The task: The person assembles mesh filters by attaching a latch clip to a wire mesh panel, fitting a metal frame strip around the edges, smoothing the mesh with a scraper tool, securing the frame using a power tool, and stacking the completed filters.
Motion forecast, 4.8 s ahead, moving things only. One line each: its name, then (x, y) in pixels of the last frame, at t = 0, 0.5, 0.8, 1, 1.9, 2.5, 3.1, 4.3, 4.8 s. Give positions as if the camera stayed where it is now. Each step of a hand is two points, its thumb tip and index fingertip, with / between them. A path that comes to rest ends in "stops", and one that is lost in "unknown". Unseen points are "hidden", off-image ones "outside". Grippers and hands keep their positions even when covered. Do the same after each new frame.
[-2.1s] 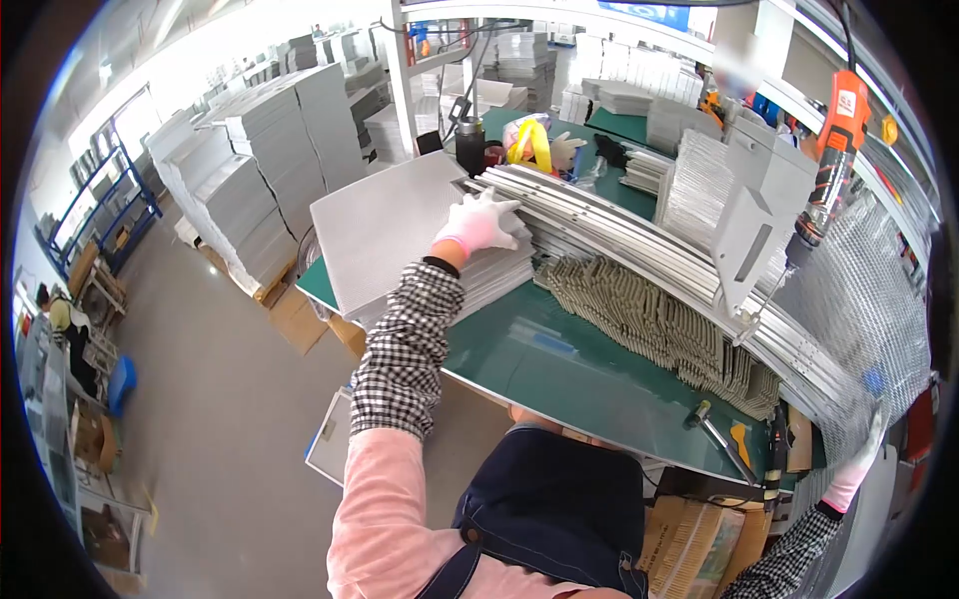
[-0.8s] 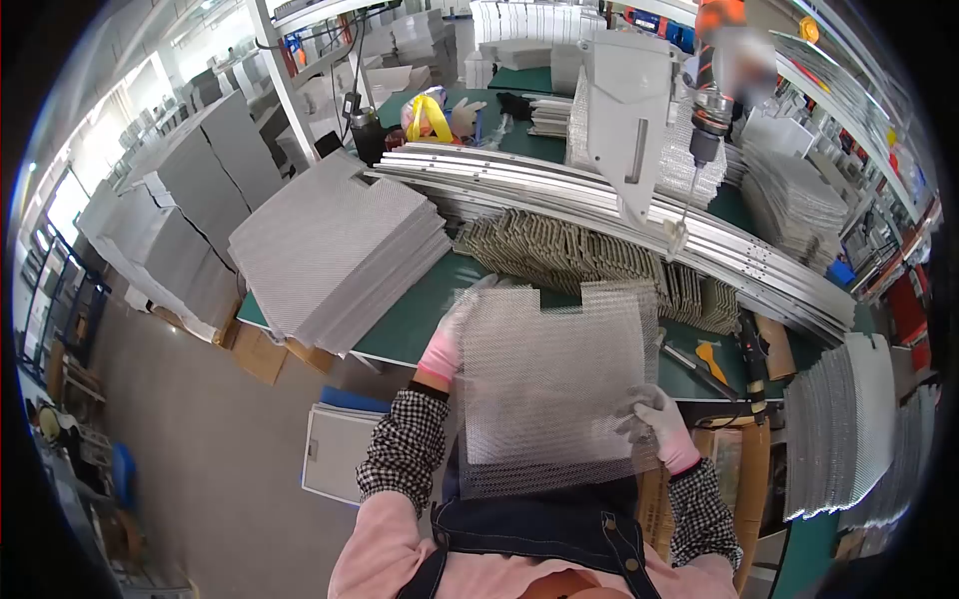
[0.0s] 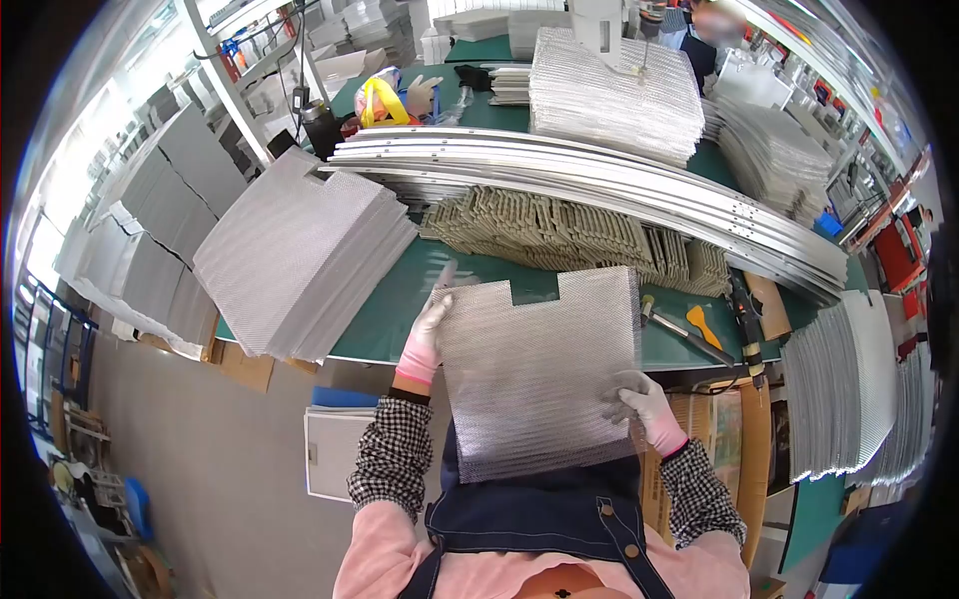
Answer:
notched wire mesh panel: (539, 377) (544, 373) (555, 346) (557, 349) (550, 383) (549, 381) (540, 379) (577, 386) (576, 393)
thin wire mesh sheet: (874, 371) (874, 371) (881, 366) (882, 357) (550, 383) (549, 381) hidden hidden hidden
olive latch clip: hidden hidden hidden hidden hidden hidden hidden (684, 264) (634, 278)
left hand: (451, 296)/(463, 272) (449, 293)/(459, 279) (449, 268)/(455, 255) (454, 273)/(464, 256) (461, 289)/(479, 270) (448, 285)/(476, 277) (447, 281)/(459, 264) (493, 321)/(503, 313) (501, 326)/(512, 315)
right hand: (621, 396)/(614, 377) (679, 393)/(678, 383) (858, 375)/(874, 358) (882, 391)/(891, 373) (632, 386)/(627, 363) (631, 383)/(624, 362) (621, 399)/(641, 359) (680, 282)/(688, 260) (648, 300)/(642, 277)

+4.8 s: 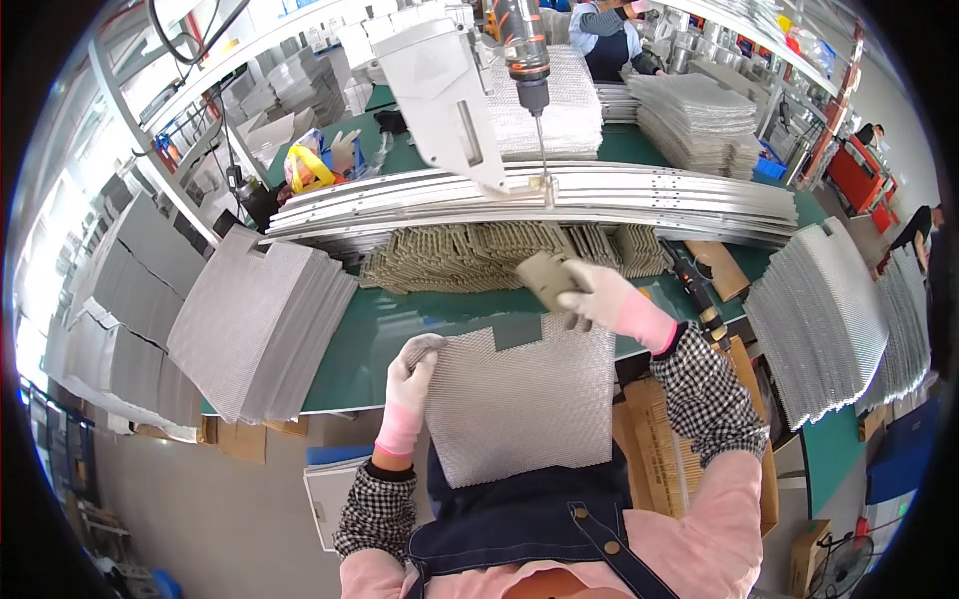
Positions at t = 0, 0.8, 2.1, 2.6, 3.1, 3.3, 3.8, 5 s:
notched wire mesh panel: (520, 401) (527, 402) (563, 398) (535, 391) (526, 401) (523, 401) (515, 395) (504, 376)
olive latch clip: (548, 280) (509, 321) hidden (514, 321) (526, 328) (524, 336) (500, 331) (477, 322)
left hand: (433, 354)/(441, 342) (473, 331)/(462, 290) (529, 347)/(539, 329) (478, 320)/(483, 300) (519, 344)/(519, 323) (514, 358)/(513, 339) (483, 345)/(472, 330) (365, 344)/(374, 333)
right hand: (565, 297)/(558, 276) (528, 315)/(528, 311) (516, 293)/(514, 270) (549, 325)/(535, 310) (545, 331)/(548, 320) (544, 331)/(548, 321) (522, 326)/(496, 315) (648, 201)/(644, 194)

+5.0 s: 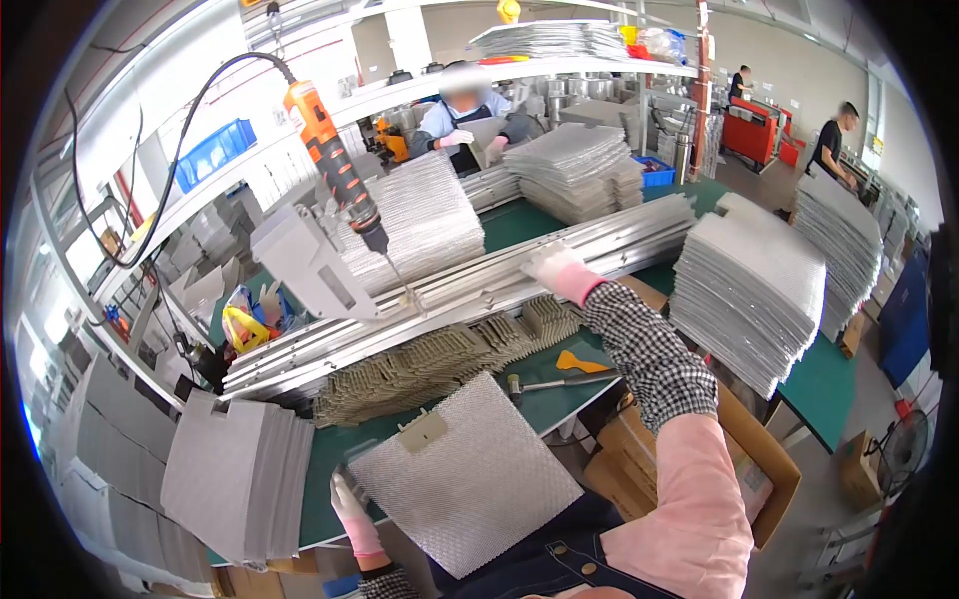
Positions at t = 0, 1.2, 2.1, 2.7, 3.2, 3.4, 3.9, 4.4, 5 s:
notched wire mesh panel: (465, 472) (470, 492) (478, 505) (466, 511) (454, 509) (456, 506) (461, 493) (461, 495) (423, 496)
olive latch clip: (424, 433) (450, 444) (453, 467) (452, 470) (451, 472) (448, 473) (440, 453) (427, 464) (371, 482)
long metal frame strip: (479, 274) (457, 415) (463, 420) (423, 481) (432, 465) (432, 463) (429, 442) (425, 453) (371, 454)
left hand: (333, 477)/(338, 465) (368, 489)/(372, 478) (362, 504)/(375, 502) (394, 521)/(379, 507) (378, 521)/(362, 511) (374, 522)/(359, 512) (367, 500)/(360, 488) (393, 489)/(376, 486) (340, 509)/(334, 508)
right hand: (538, 274)/(533, 268) (498, 411)/(505, 391) (419, 484)/(413, 474) (433, 492)/(423, 481) (483, 444)/(476, 436) (494, 431)/(490, 420) (502, 407)/(507, 395) (503, 412)/(505, 400) (501, 472)/(497, 461)

